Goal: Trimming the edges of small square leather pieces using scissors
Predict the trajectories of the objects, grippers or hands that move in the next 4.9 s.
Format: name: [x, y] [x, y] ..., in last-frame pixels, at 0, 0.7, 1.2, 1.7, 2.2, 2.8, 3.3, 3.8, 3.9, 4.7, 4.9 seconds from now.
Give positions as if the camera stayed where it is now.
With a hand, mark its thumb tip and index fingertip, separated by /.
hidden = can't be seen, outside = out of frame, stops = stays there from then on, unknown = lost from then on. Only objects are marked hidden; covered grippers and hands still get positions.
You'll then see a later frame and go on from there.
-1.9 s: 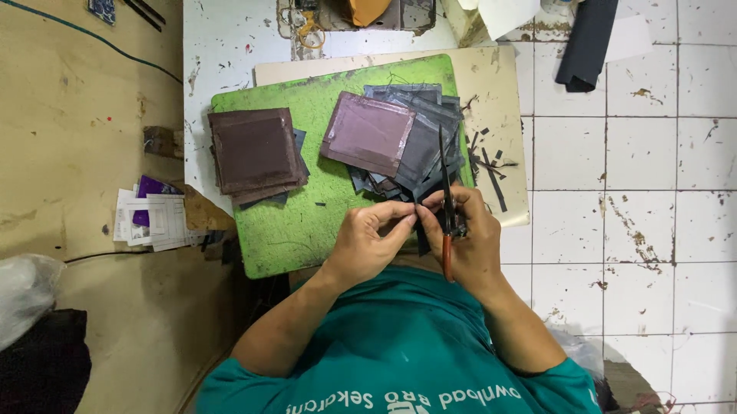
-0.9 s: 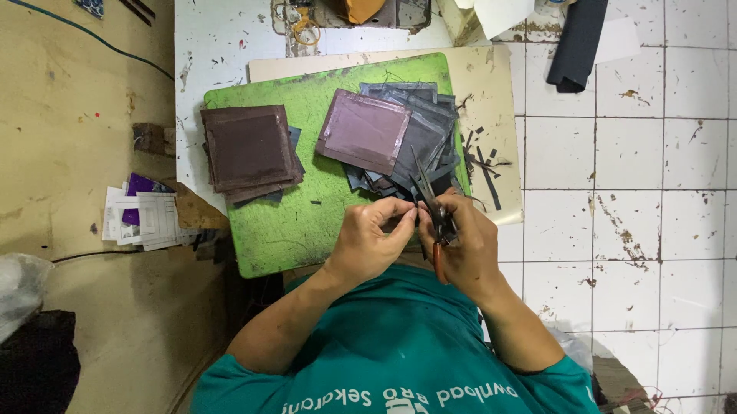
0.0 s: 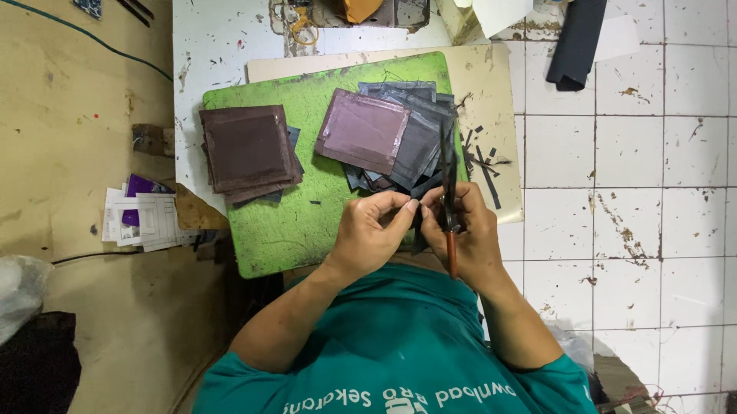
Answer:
scissors with orange-brown handles: [448, 205] [510, 214] [462, 262] [468, 281] [456, 278] [459, 279] [459, 280] [455, 282] [457, 281] [463, 277] [462, 275]
black leather square with gray border: [431, 200] [410, 169] [441, 174] [439, 177] [442, 175] stops
left hand: [408, 205]/[419, 211] [372, 195]/[381, 199] [415, 214]/[411, 185] [427, 220]/[430, 211] [435, 214]/[435, 211] [442, 208]/[440, 207] [439, 212]/[433, 212] [441, 214]/[436, 213] [442, 214]/[438, 212] [446, 208]/[443, 207] [446, 208]/[446, 205]
right hand: [426, 209]/[433, 199] [474, 234]/[473, 217] [484, 263]/[445, 271] [492, 277]/[448, 294] [484, 276]/[439, 294] [486, 278]/[445, 298] [486, 275]/[441, 297] [484, 276]/[434, 291] [492, 277]/[438, 293] [491, 278]/[446, 295] [491, 274]/[445, 292]

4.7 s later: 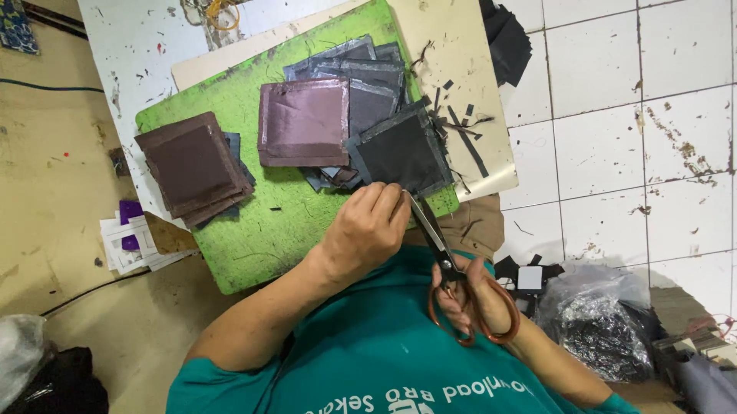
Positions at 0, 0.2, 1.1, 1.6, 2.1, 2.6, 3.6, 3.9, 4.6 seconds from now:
scissors with orange-brown handles: [447, 263] [442, 265] [469, 260] [464, 247] [452, 260] [455, 263] [452, 262] [444, 260] [446, 260]
left hand: [406, 197]/[404, 195] [405, 197]/[406, 193] [405, 208]/[404, 204] stops
right hand: [476, 262]/[433, 284] [470, 263]/[428, 283] [499, 265]/[449, 270] [488, 253]/[447, 261] [478, 257]/[443, 282] [481, 263]/[445, 285] [479, 257]/[442, 285] [461, 265]/[432, 278] [469, 262]/[435, 280]

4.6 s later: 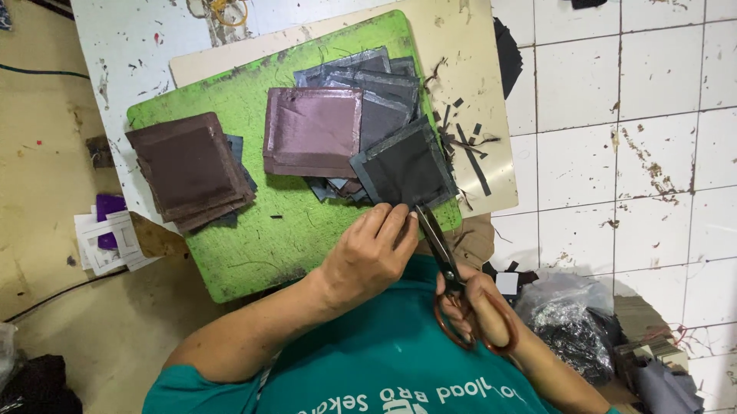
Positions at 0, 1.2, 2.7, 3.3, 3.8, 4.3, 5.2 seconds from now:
scissors with orange-brown handles: [450, 276] [503, 251] [405, 278] [403, 271] [396, 265] [404, 262] [396, 264]
black leather square with gray border: [404, 168] [400, 182] [383, 193] [389, 189] [386, 190] [384, 194] [393, 201]
left hand: [411, 225]/[414, 217] [384, 245]/[394, 236] [344, 214]/[344, 204] [343, 209]/[347, 200] [342, 214]/[346, 207] [345, 219]/[349, 210] [343, 209]/[355, 209]
right hand: [476, 281]/[436, 294] [517, 271]/[477, 262] [436, 274]/[396, 298] [440, 260]/[389, 285] [435, 256]/[384, 279] [436, 256]/[397, 279] [437, 258]/[384, 280]

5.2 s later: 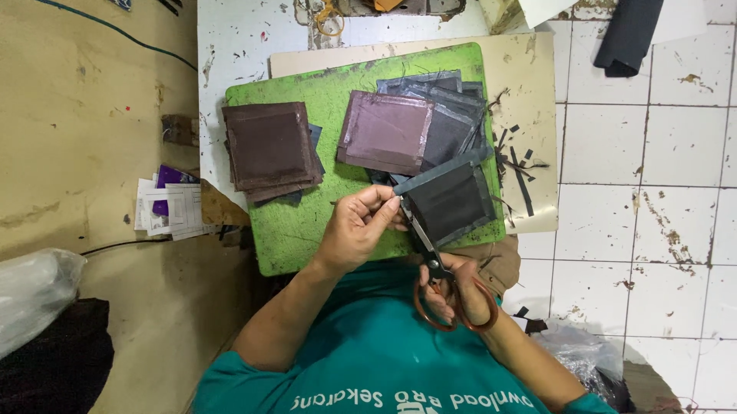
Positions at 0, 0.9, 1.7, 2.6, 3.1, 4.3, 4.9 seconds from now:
scissors with orange-brown handles: [434, 263] [470, 258] [439, 267] [435, 274] [444, 274] [479, 268] [472, 238]
black leather square with gray border: [447, 199] [441, 206] [449, 201] [457, 199] [466, 195] stops
left hand: [400, 199]/[409, 203] [398, 201]/[407, 205] [402, 196]/[410, 197] [412, 200]/[418, 204] [422, 202]/[426, 202] [428, 208]/[431, 209] [436, 225]/[442, 218]
right hand: [477, 260]/[418, 278] [509, 256]/[450, 277] [487, 261]/[423, 289] [473, 278]/[419, 301] [483, 281]/[425, 297] [449, 282]/[450, 275] [454, 224]/[464, 224]

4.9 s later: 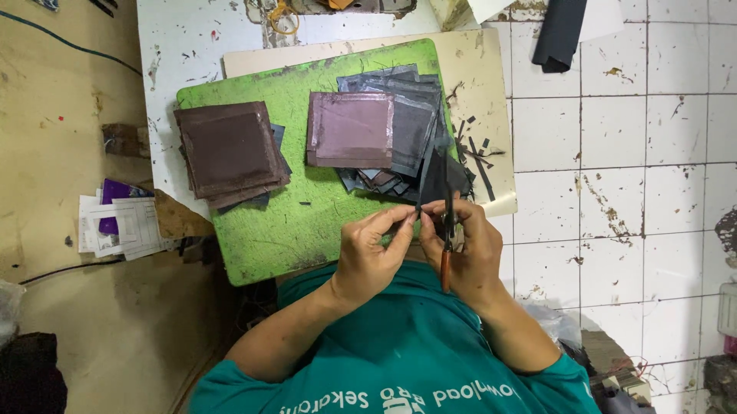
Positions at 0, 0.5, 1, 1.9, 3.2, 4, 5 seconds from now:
scissors with orange-brown handles: [448, 224] [446, 218] [437, 247] [411, 256] [432, 251] [424, 263] [482, 222]
black leather square with gray border: [438, 179] [432, 173] [422, 191] [428, 196] [423, 197] [426, 195] [424, 174]
left hand: [412, 215]/[418, 208] [412, 209]/[412, 198] [378, 190]/[391, 191] [382, 192]/[393, 194] [381, 194]/[387, 189] [387, 199]/[388, 192] [421, 228]/[431, 218]
right hand: [429, 213]/[439, 211] [425, 207]/[430, 199] [462, 262]/[417, 261] [445, 252]/[396, 271] [470, 247]/[418, 269] [452, 264]/[410, 288] [436, 220]/[459, 214]

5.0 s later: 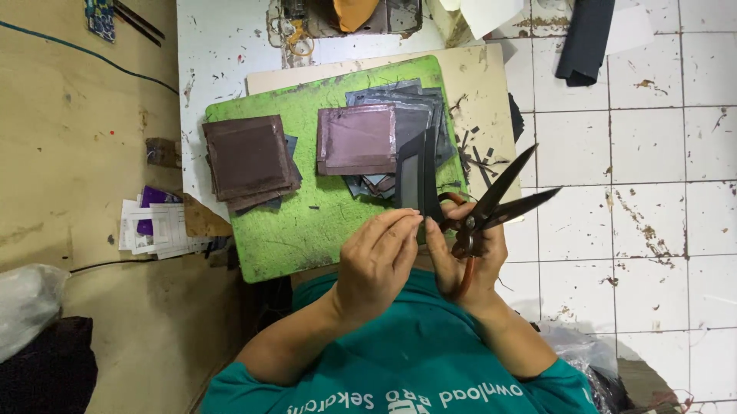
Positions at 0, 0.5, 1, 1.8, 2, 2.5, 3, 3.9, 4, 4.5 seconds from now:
scissors with orange-brown handles: [474, 222] [479, 199] [454, 207] [429, 264] [420, 264] [475, 238] [473, 273] [427, 274] stops
black leather square with gray border: [419, 176] [428, 182] [428, 188] [445, 201] [449, 203] [444, 210] [434, 199] [437, 205] [439, 208] [440, 211]
left hand: [412, 225]/[421, 215] [404, 209]/[411, 202] [401, 206]/[408, 198] [395, 192]/[401, 184] [400, 189]/[405, 185] [402, 198]/[407, 198] [401, 219]/[411, 206] [392, 206]/[398, 197] [393, 206]/[399, 198] [394, 208]/[403, 201]
right hand: [430, 220]/[453, 215] [431, 207]/[454, 196] [412, 225]/[429, 211] [467, 265]/[414, 283] [457, 271]/[403, 279] [511, 263]/[450, 248] [517, 291]/[447, 281] [461, 275]/[410, 292] [455, 276]/[407, 290] [450, 276]/[407, 290]

